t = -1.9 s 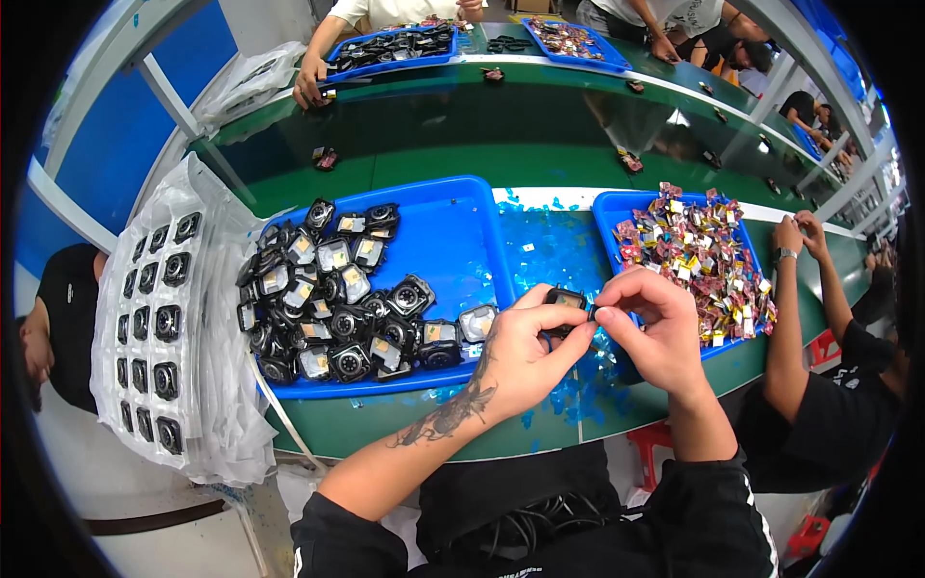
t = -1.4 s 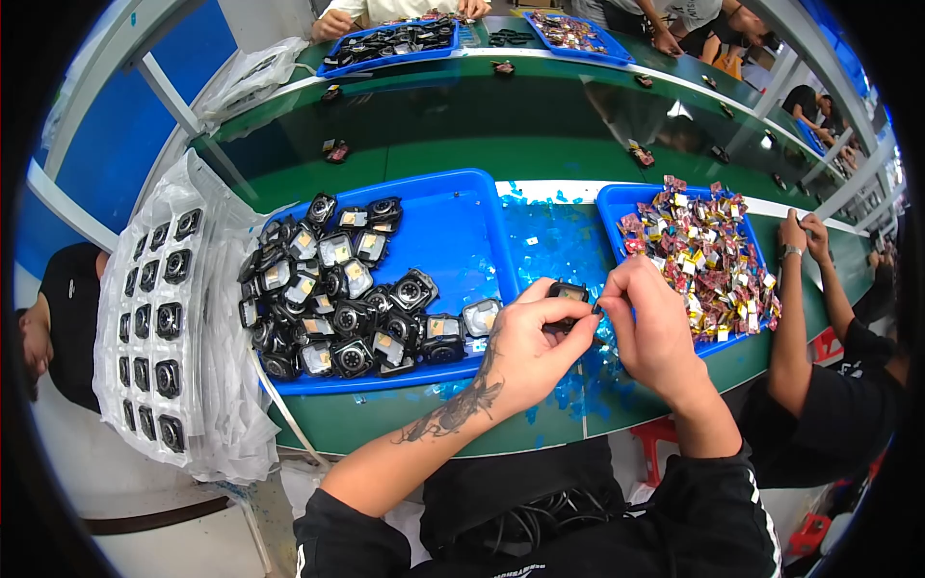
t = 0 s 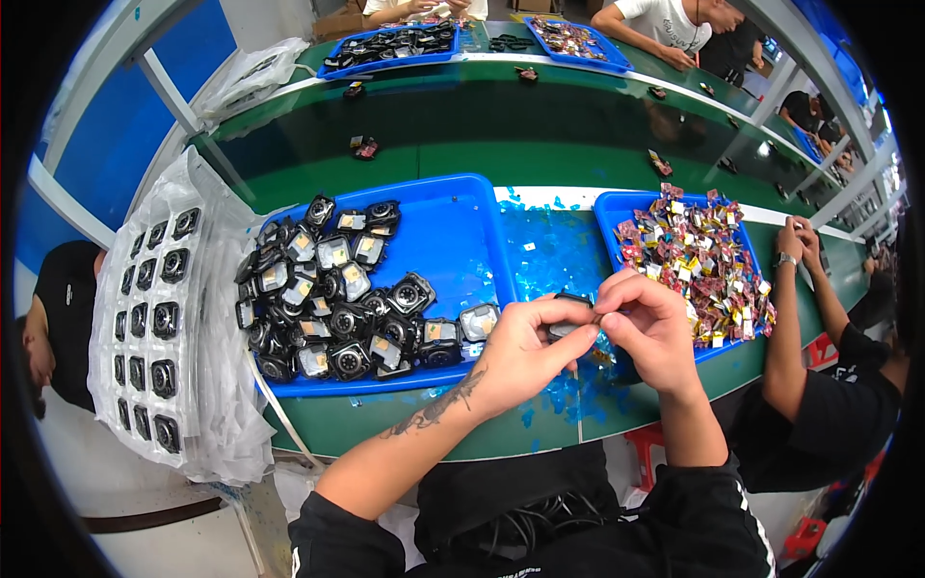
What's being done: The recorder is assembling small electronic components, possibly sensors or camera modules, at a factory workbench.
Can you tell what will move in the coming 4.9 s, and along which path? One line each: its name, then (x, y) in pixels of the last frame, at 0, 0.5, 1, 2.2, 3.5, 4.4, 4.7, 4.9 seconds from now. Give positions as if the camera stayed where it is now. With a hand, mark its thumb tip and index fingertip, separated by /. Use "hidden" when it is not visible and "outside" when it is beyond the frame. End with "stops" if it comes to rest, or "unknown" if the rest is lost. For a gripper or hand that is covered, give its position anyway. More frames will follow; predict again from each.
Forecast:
black square watch housing: (569, 308) (565, 295) (589, 293) (596, 287) (594, 311) (558, 164) (607, 165) (607, 165)
red circuit board with battery: (596, 324) (586, 346) (588, 327) (601, 320) (606, 319) (549, 155) (602, 157) (602, 157)
left hand: (594, 333)/(600, 330) (558, 300)/(561, 263) (578, 321)/(589, 277) (564, 301)/(579, 262) (584, 331)/(599, 288) (586, 375)/(614, 353) (590, 417)/(611, 410) (569, 402)/(588, 399)
right hand: (606, 317)/(599, 304) (600, 315)/(599, 298) (593, 314)/(597, 308) (601, 334)/(606, 312) (597, 327)/(617, 302) (557, 172)/(572, 159) (613, 138)/(621, 138) (703, 321)/(694, 331)

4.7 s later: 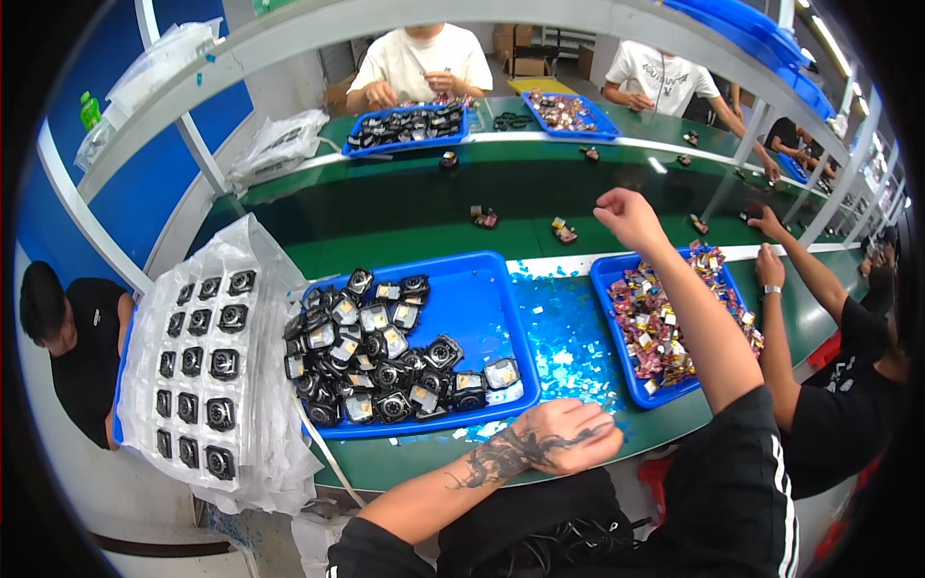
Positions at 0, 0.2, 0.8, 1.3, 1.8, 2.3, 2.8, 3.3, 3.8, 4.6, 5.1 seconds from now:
black square watch housing: (502, 374) (502, 374) (502, 374) (502, 374) (502, 374) (502, 374) (527, 327) (529, 323) (352, 572) hidden hidden
left hand: (593, 442)/(609, 433) (574, 432)/(589, 427) (495, 399)/(480, 379) (498, 408)/(484, 396) (470, 416)/(480, 399) (491, 366)/(483, 353) (526, 328)/(525, 305) (533, 323)/(531, 294) (376, 570)/(378, 569) outside outside/(399, 570)
right hand: (597, 209)/(604, 207) (682, 352)/(676, 362) (629, 497)/(630, 492) (571, 491)/(569, 479) (612, 490)/(610, 479) (596, 308)/(601, 299) (630, 327)/(630, 317) (625, 316)/(631, 307) (694, 325)/(700, 319) (631, 566)/(631, 559) (711, 414)/(710, 410)

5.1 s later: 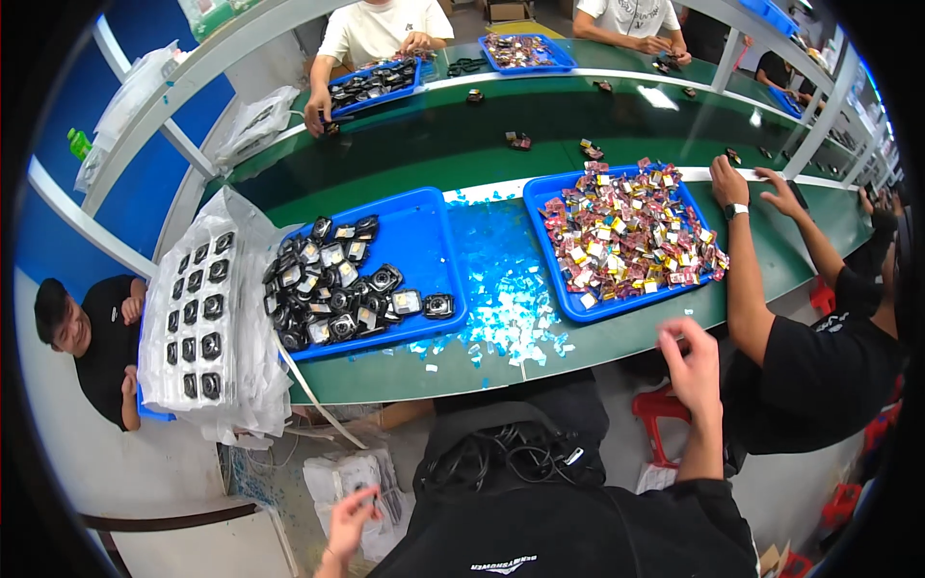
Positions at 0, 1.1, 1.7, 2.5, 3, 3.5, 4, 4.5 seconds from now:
black square watch housing: hidden (474, 253) (483, 254) (483, 268) (477, 269) (464, 267) (478, 274) (466, 266)
red circuit board with battery: hidden (594, 231) (585, 246) (511, 268) (503, 281) (489, 275) (501, 284) (491, 275)
left hand: (370, 505)/(378, 492) (482, 244)/(489, 239) (507, 272)/(514, 257) (507, 278)/(506, 276) (497, 271)/(507, 277) (483, 265)/(493, 267) (498, 276)/(506, 281) (485, 267)/(494, 269)
right hand: (663, 338)/(662, 333) (598, 236)/(603, 235) (583, 251)/(586, 238) (512, 262)/(519, 258) (513, 257)/(513, 243) (528, 249)/(519, 222) (503, 266)/(493, 253) (523, 256)/(519, 243)

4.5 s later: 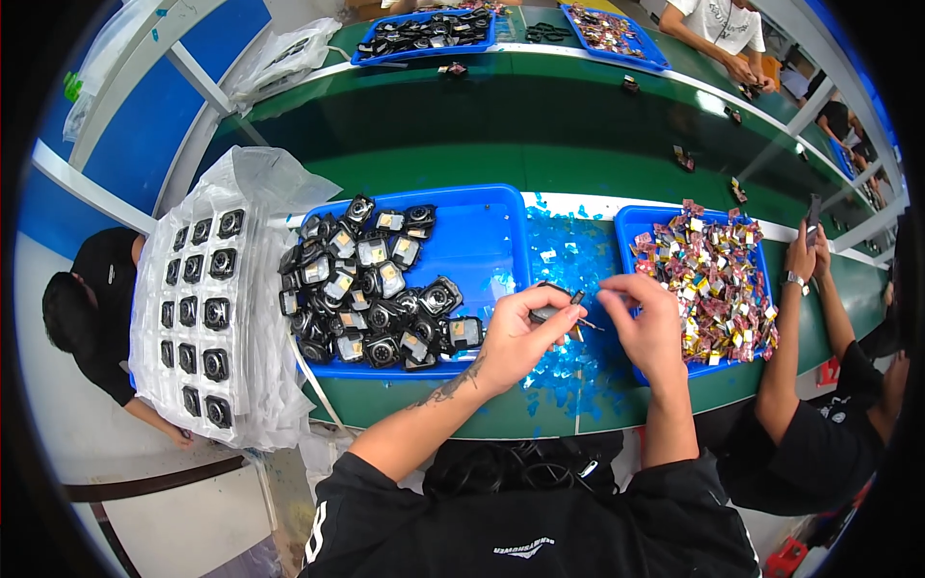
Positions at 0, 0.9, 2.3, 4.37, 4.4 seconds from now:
black square watch housing: (551, 305) (559, 291) (588, 296) (575, 297) (575, 294)
red circuit board with battery: (577, 322) (562, 320) (587, 328) (594, 307) (594, 306)
left hand: (574, 313)/(580, 313) (553, 295)/(560, 273) (562, 318)/(574, 286) (568, 326)/(577, 312) (568, 325)/(580, 308)
right hand: (609, 299)/(608, 283) (578, 318)/(580, 304) (579, 310)/(595, 309) (582, 318)/(596, 304) (582, 317)/(596, 302)

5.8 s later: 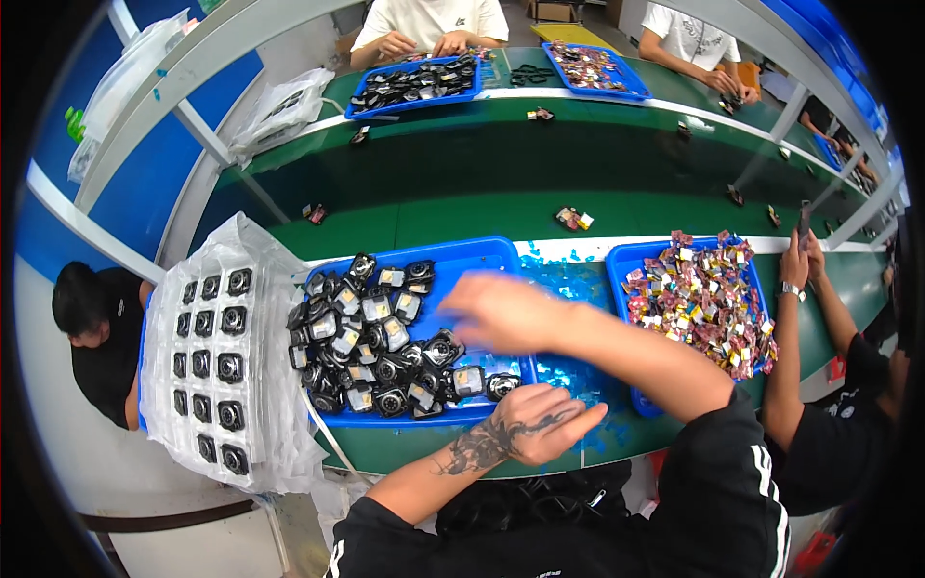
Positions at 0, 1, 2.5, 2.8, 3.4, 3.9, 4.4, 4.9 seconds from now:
black square watch housing: hidden (502, 338) (553, 356) (555, 359) (567, 329) (571, 329) (579, 339) (569, 329)
red circuit board with battery: hidden (651, 320) (585, 364) (584, 367) (571, 354) (574, 360) (586, 380) (578, 359)
left hand: (569, 411)/(596, 400) (493, 320)/(524, 312) (580, 369)/(579, 361) (584, 368)/(584, 368) (560, 347)/(568, 310) (567, 354)/(574, 318) (568, 363)/(578, 327) (557, 345)/(569, 309)
right hand: (464, 335)/(446, 313) (627, 312)/(635, 285) (590, 367)/(602, 366) (598, 353)/(593, 331) (578, 350)/(579, 338) (575, 348)/(578, 337) (581, 350)/(601, 353) (589, 366)/(591, 352)

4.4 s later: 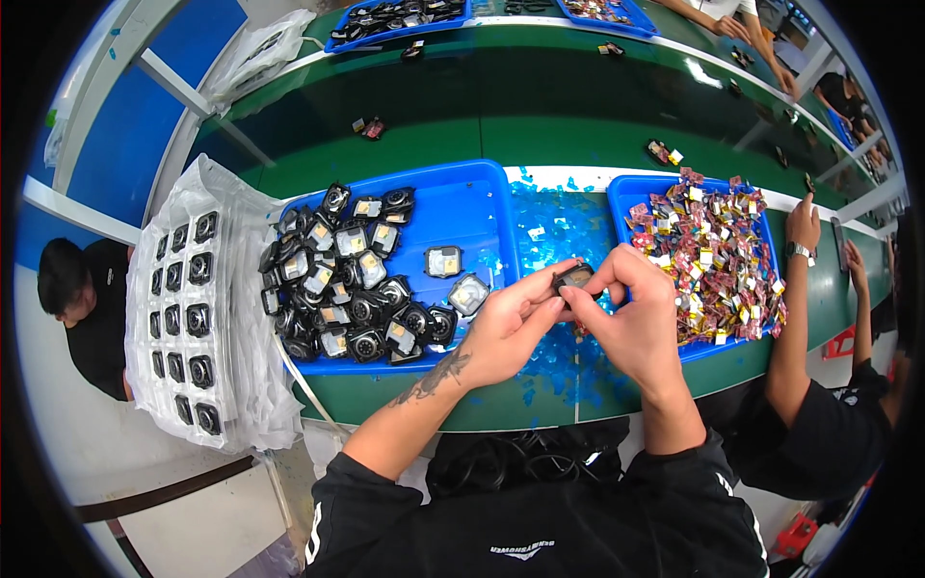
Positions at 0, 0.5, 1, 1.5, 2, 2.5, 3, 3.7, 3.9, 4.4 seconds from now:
black square watch housing: (574, 277) (562, 266) (564, 273) (571, 289) (570, 302) (568, 305) (569, 281) (575, 286) (572, 273) (603, 137)
red circuit board with battery: (581, 325) (572, 300) (579, 308) (585, 316) (585, 325) (582, 321) (583, 302) (577, 315) (579, 301) (597, 134)
left hand: (561, 304)/(573, 264) (548, 283)/(562, 243) (557, 308)/(578, 280) (568, 323)/(579, 296) (562, 328)/(572, 312) (568, 327)/(570, 318) (571, 315)/(582, 283) (567, 304)/(574, 265) (541, 292)/(546, 252) unknown
right hand: (576, 291)/(598, 295) (584, 310)/(587, 293) (587, 305)/(585, 294) (593, 305)/(591, 305) (598, 319)/(602, 322) (587, 318)/(597, 309) (587, 304)/(601, 283) (577, 303)/(586, 261) (582, 286)/(588, 242) (605, 135)/(609, 125)

